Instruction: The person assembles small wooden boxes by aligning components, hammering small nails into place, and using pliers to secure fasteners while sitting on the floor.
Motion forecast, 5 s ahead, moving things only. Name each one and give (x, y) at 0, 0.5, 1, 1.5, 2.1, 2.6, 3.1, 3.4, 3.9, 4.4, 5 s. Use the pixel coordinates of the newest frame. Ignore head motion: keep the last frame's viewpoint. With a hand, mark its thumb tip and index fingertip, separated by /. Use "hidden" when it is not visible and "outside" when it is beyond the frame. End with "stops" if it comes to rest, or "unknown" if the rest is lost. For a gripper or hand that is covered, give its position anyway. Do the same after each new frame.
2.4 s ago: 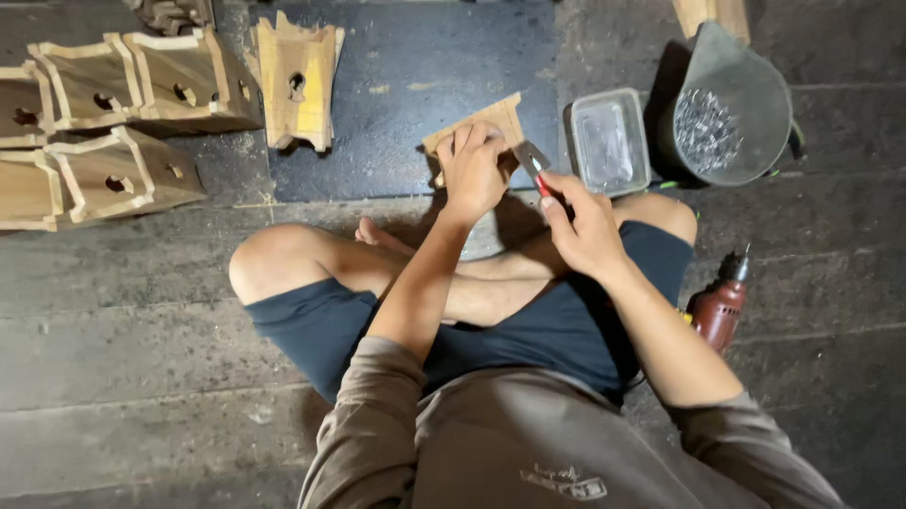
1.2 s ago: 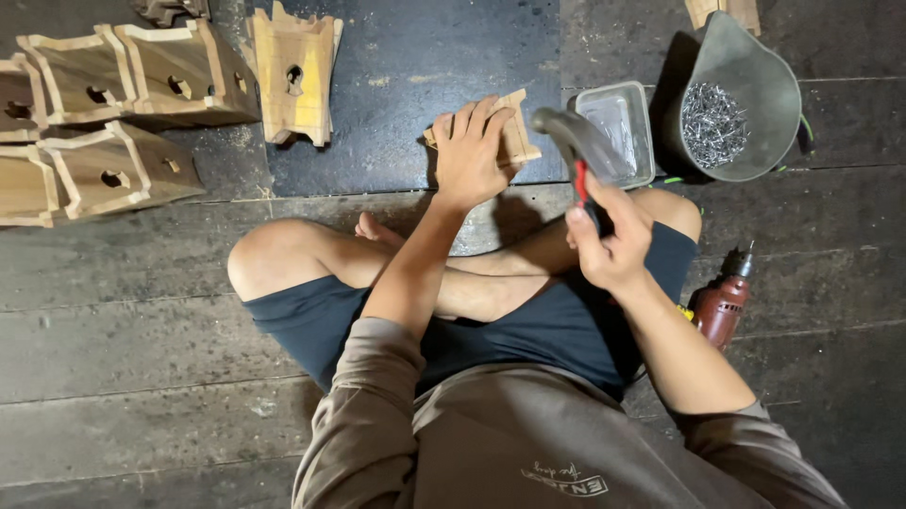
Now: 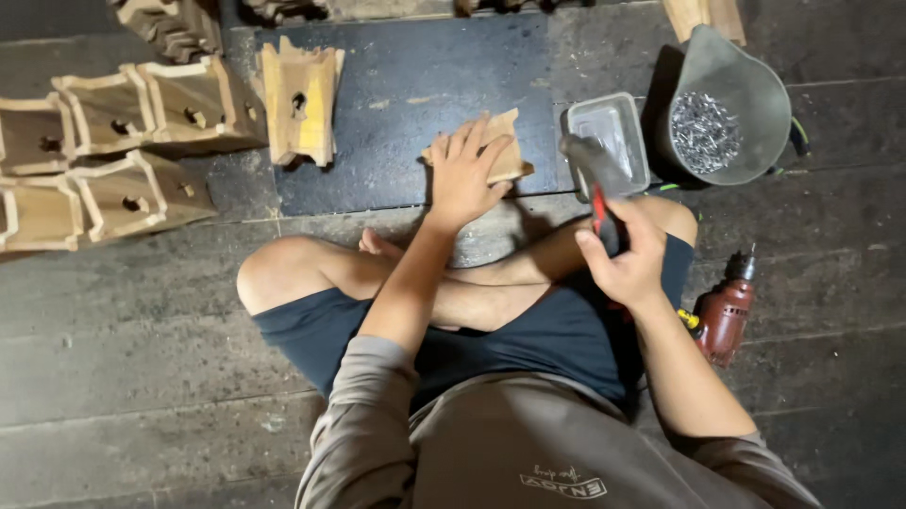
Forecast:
red and black claw hammer: (599, 205) (505, 211) stops
green and black pliers: hidden hidden hidden hidden (705, 229) (573, 172) (572, 178) (574, 180) (569, 177) (564, 195) (566, 187)
left hand: (508, 187)/(508, 139) (493, 187)/(484, 137) (516, 191)/(497, 147) (500, 180)/(516, 155) stops
right hand: (582, 232)/(604, 198) (631, 230)/(629, 208) (662, 238)/(671, 203) (674, 225)/(683, 202) (712, 262)/(720, 237) (599, 187)/(580, 173) (584, 191)/(584, 187) (586, 191)/(583, 185) (587, 178)/(586, 180) (571, 228)/(574, 220) (580, 227)/(590, 208)

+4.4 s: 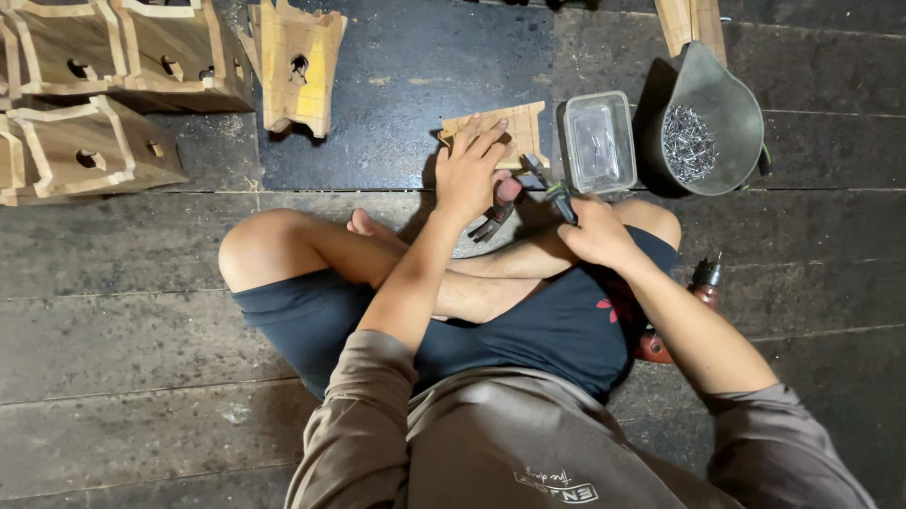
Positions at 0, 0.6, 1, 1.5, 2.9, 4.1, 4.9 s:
green and black pliers: (556, 195) (562, 187) (670, 155) (686, 224) hidden hidden hidden
right hand: (562, 228)/(564, 221) (572, 227)/(583, 210) (647, 191)/(647, 174) (677, 256)/(683, 248) (583, 167)/(581, 165) (592, 144)/(591, 137) (541, 167)/(533, 148)

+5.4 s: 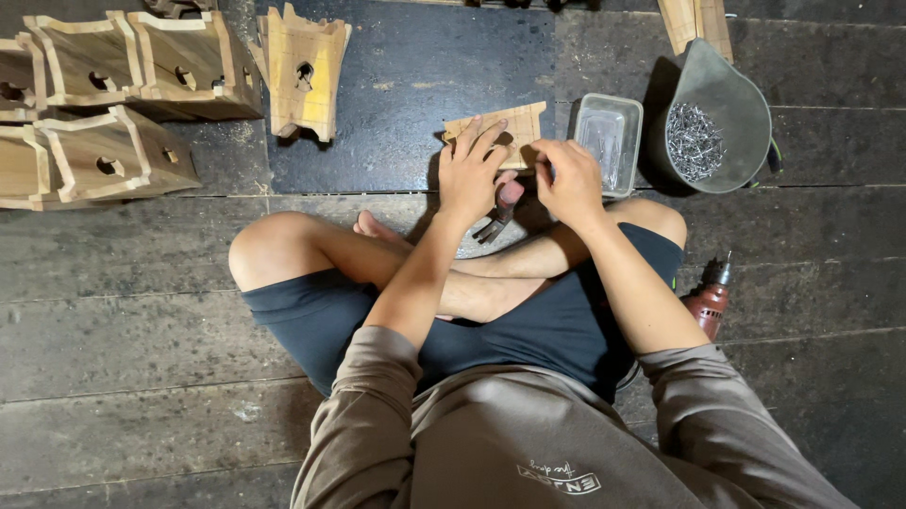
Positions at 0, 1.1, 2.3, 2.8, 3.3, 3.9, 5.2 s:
red and black claw hammer: (505, 204) (506, 207) (593, 225) (566, 193) (561, 189) (587, 193) (592, 197)
left hand: (515, 176)/(511, 152) (515, 176)/(505, 155) (528, 161)/(526, 156) (521, 163)/(522, 160) (518, 163)/(520, 159) (514, 169)/(521, 118) (511, 166)/(520, 118)
right hand: (540, 166)/(532, 149) (512, 212)/(507, 217) (584, 234)/(590, 226) (560, 208)/(570, 175) (556, 210)/(564, 182) (571, 218)/(595, 186) (572, 216)/(590, 194)

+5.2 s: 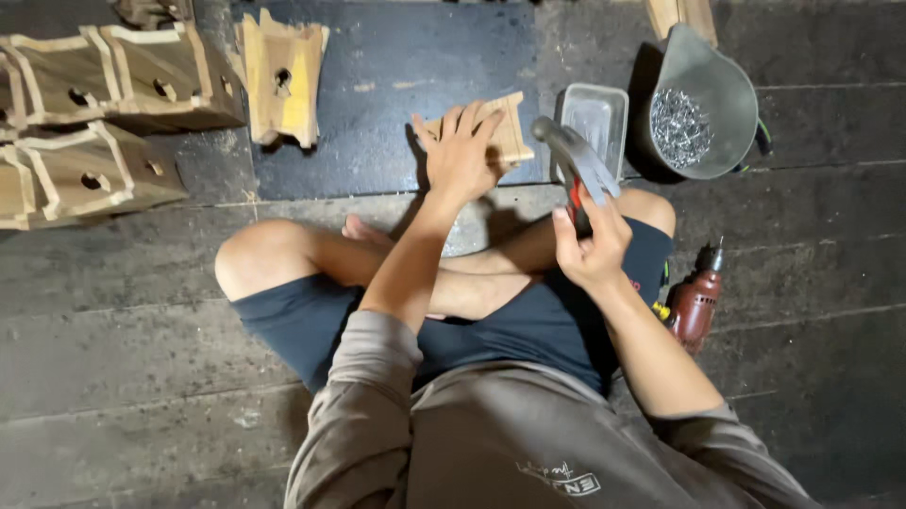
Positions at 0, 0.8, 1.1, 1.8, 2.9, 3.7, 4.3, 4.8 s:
red and black claw hammer: (576, 191) (562, 185) (569, 175) (512, 219) stops
left hand: (496, 162)/(502, 114) (486, 158)/(498, 119) (504, 165)/(496, 112) (493, 163)/(402, 162) (470, 181)/(458, 126) (478, 181)/(462, 129) (478, 181)/(462, 127) (470, 178)/(465, 132)
right hand: (557, 211)/(573, 188) (554, 209)/(559, 184) (561, 203)/(574, 174) (553, 183)/(558, 183) (578, 147)/(582, 142) (491, 158)/(490, 154) (493, 162)/(494, 163) (487, 156)/(484, 159)

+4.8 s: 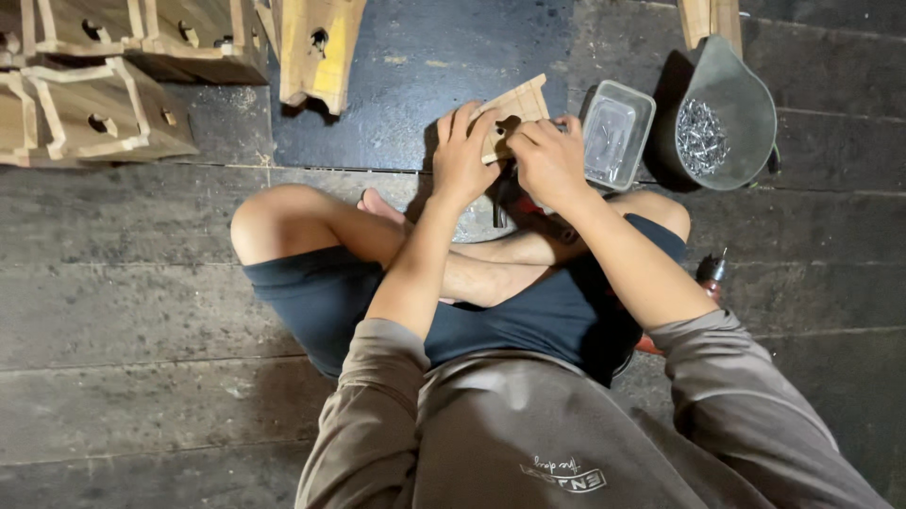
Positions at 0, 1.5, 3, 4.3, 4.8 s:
red and black claw hammer: (525, 206) (573, 169) (541, 166) (688, 219) (532, 216)
left hand: (494, 164)/(497, 116) (528, 171)/(513, 116) (504, 163)/(502, 118) (509, 163)/(509, 120) (504, 145)/(494, 143)
right hand: (516, 142)/(513, 145) (573, 200)/(577, 170) (547, 190)/(541, 167) (678, 238)/(700, 218) (552, 221)/(562, 208)

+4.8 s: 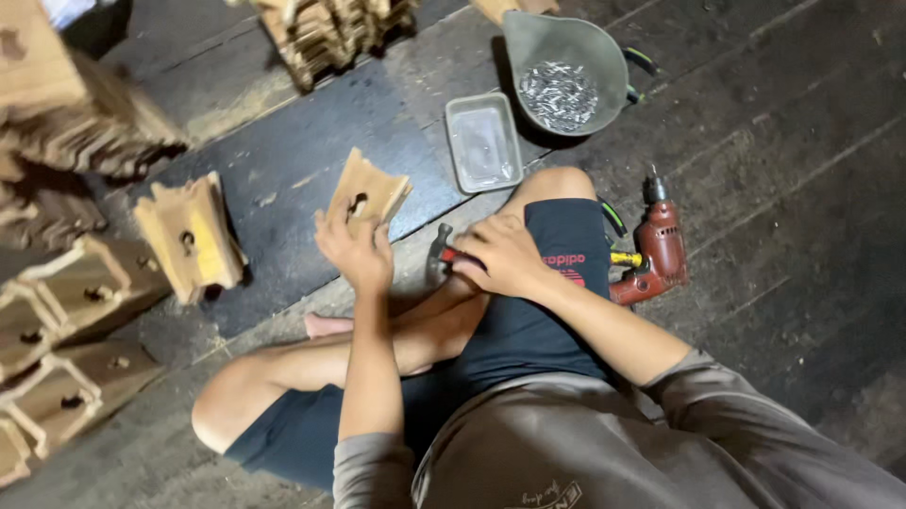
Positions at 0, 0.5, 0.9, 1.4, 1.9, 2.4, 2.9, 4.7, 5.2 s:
wooden box with keyhole cutout: (364, 198) (382, 194) (381, 198) (393, 191) (400, 186) (377, 198) (365, 202) (349, 217) (349, 217)
red and black claw hammer: (453, 256) (445, 278) stops
green and black pliers: (610, 215) (610, 215) (610, 215) (596, 178) (603, 178) (613, 193) (471, 197) hidden hidden
yellow-stained wooden panel: (188, 240) (188, 240) (188, 240) (188, 240) (188, 240) (188, 240) (188, 240) (147, 240) (138, 289)
left hand: (386, 219)/(378, 223) (395, 227)/(384, 221) (403, 226)/(359, 203) (396, 232)/(358, 201) (397, 228)/(363, 197) (373, 223)/(330, 203) (360, 205)/(349, 196) (185, 348)/(195, 349) (258, 293)/(282, 249)
right hand: (451, 264)/(455, 247) (586, 218)/(587, 200) (596, 277)/(594, 253) (591, 217)/(592, 208) (590, 198)/(595, 180) (638, 235)/(636, 215) (474, 200)/(480, 200) (302, 172)/(347, 169) unknown

